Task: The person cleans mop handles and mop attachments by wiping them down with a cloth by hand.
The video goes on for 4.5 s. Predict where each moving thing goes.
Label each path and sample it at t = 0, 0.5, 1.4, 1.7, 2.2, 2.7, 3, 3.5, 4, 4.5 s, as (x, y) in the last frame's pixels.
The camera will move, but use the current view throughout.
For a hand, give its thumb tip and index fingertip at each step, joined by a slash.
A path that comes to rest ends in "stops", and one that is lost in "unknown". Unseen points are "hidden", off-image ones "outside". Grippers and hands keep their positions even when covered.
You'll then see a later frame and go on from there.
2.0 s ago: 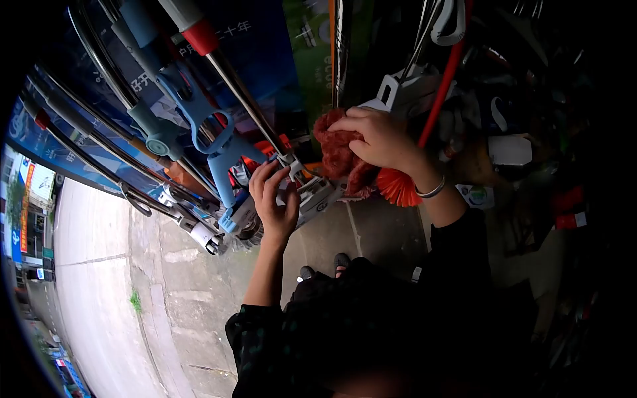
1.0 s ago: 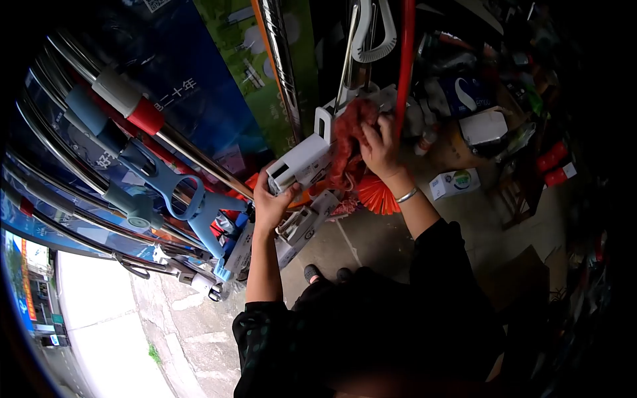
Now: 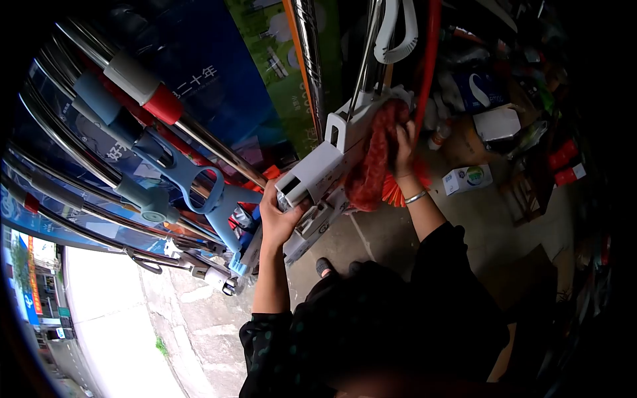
red cleaning cloth: (376, 154) (356, 159) (324, 189) (360, 160) (297, 221) (301, 219) (351, 181) (351, 231) (277, 275) (248, 312)
white sponge mop with squeeze lever: (340, 139) (342, 139) (353, 127) (341, 136) (346, 132) (364, 133) (382, 117) (343, 132) stops
mop with wrapped orange head and yellow grip: (187, 229) (187, 229) (187, 229) (187, 229) (187, 229) (187, 229) (187, 229) (187, 229) (188, 234) (205, 311)
left hand: (307, 202)/(292, 176) (307, 200)/(294, 178) (324, 200)/(308, 174) (324, 199)/(307, 172) (325, 202)/(307, 178) (336, 204)/(327, 182) (315, 200)/(309, 184) (163, 226)/(147, 227) (156, 221)/(154, 218) (178, 305)/(172, 296)
right hand: (377, 138)/(383, 127) (383, 134)/(388, 119) (343, 181)/(340, 164) (348, 167)/(351, 144) (281, 206)/(283, 195) (303, 203)/(313, 186) (376, 174)/(385, 163) (372, 214)/(373, 211) (282, 275)/(290, 268) (243, 294)/(249, 292)

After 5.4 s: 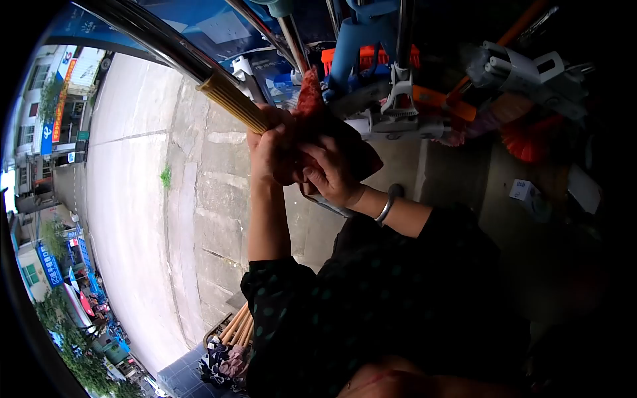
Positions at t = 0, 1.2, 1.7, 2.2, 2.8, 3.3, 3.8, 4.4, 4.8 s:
red cleaning cloth: (328, 129) (367, 151) (341, 182) (352, 204) (360, 188) (365, 178) (361, 164) (352, 177) (374, 171)
mop with wrapped orange head and yellow grip: (294, 151) (321, 141) (319, 154) (332, 157) (334, 147) (328, 149) (325, 154) (333, 158) (342, 156)
left hand: (283, 126)/(275, 114) (295, 97)/(294, 92) (287, 126)/(294, 128) (289, 117)/(301, 124) (300, 100)/(300, 100) (323, 126)/(293, 97) (311, 121)/(309, 123) (319, 123)/(318, 123) (331, 112)/(323, 120)
right hand: (320, 167)/(313, 148) (347, 159)/(347, 149) (353, 144)/(337, 140) (361, 162)/(358, 158) (355, 163)/(357, 149) (356, 141)/(358, 137) (354, 169)/(356, 149) (349, 173)/(353, 154) (359, 177)/(364, 162)

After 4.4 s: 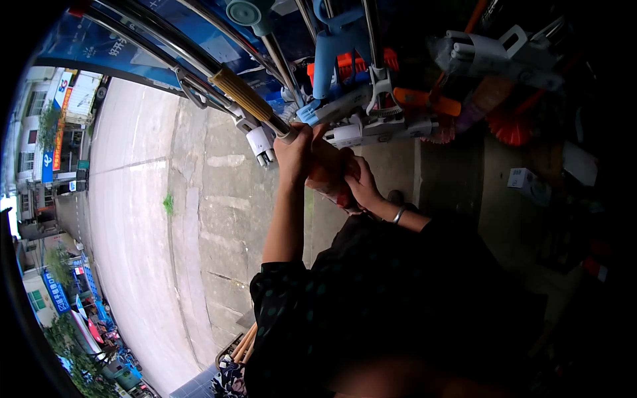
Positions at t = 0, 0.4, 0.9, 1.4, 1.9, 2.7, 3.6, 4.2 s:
red cleaning cloth: (345, 179) (367, 171) (379, 161) (377, 159) (377, 151) (372, 147) (382, 168) (382, 125)
mop with wrapped orange head and yellow grip: (323, 159) (332, 156) (348, 141) (348, 135) (347, 138) (350, 139) (350, 122) (352, 104)
left hand: (307, 128)/(306, 128) (317, 116)/(311, 125) (329, 105)/(325, 112) (330, 111)/(326, 101) (333, 116)/(326, 108) (330, 121)/(330, 117) (342, 123)/(322, 93) (347, 114)/(311, 83)
right hand: (342, 175)/(344, 157) (353, 179)/(357, 164) (363, 176)/(370, 160) (363, 174)/(371, 158) (365, 171)/(372, 155) (362, 164)/(368, 148) (366, 178)/(370, 163) (353, 168)/(356, 155)

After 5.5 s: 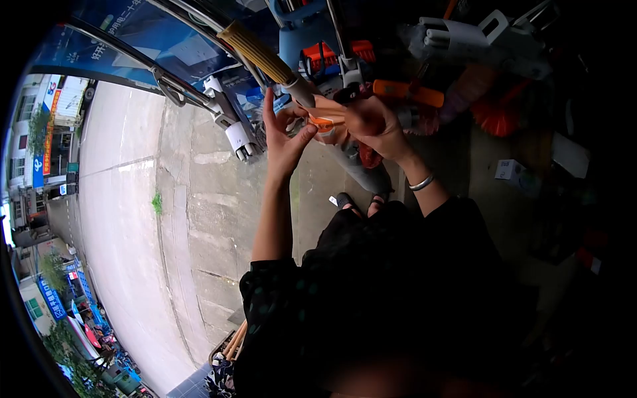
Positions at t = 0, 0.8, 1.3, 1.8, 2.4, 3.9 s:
red cleaning cloth: (366, 129) (363, 128) (360, 137) (366, 147) (382, 182) (338, 161)
mop with wrapped orange head and yellow grip: (327, 119) (330, 112) (327, 113) (333, 111) (332, 113) (350, 110)
left hand: (315, 125)/(276, 91) (321, 116)/(304, 107) (313, 112)/(306, 111) (321, 106)/(311, 102) (320, 110)/(314, 109) (336, 104)/(324, 102)
right hand: (350, 134)/(352, 115) (341, 170)/(352, 139) (339, 163)/(351, 136) (349, 162)/(359, 145) (376, 169)/(374, 168) (349, 151)/(340, 158)

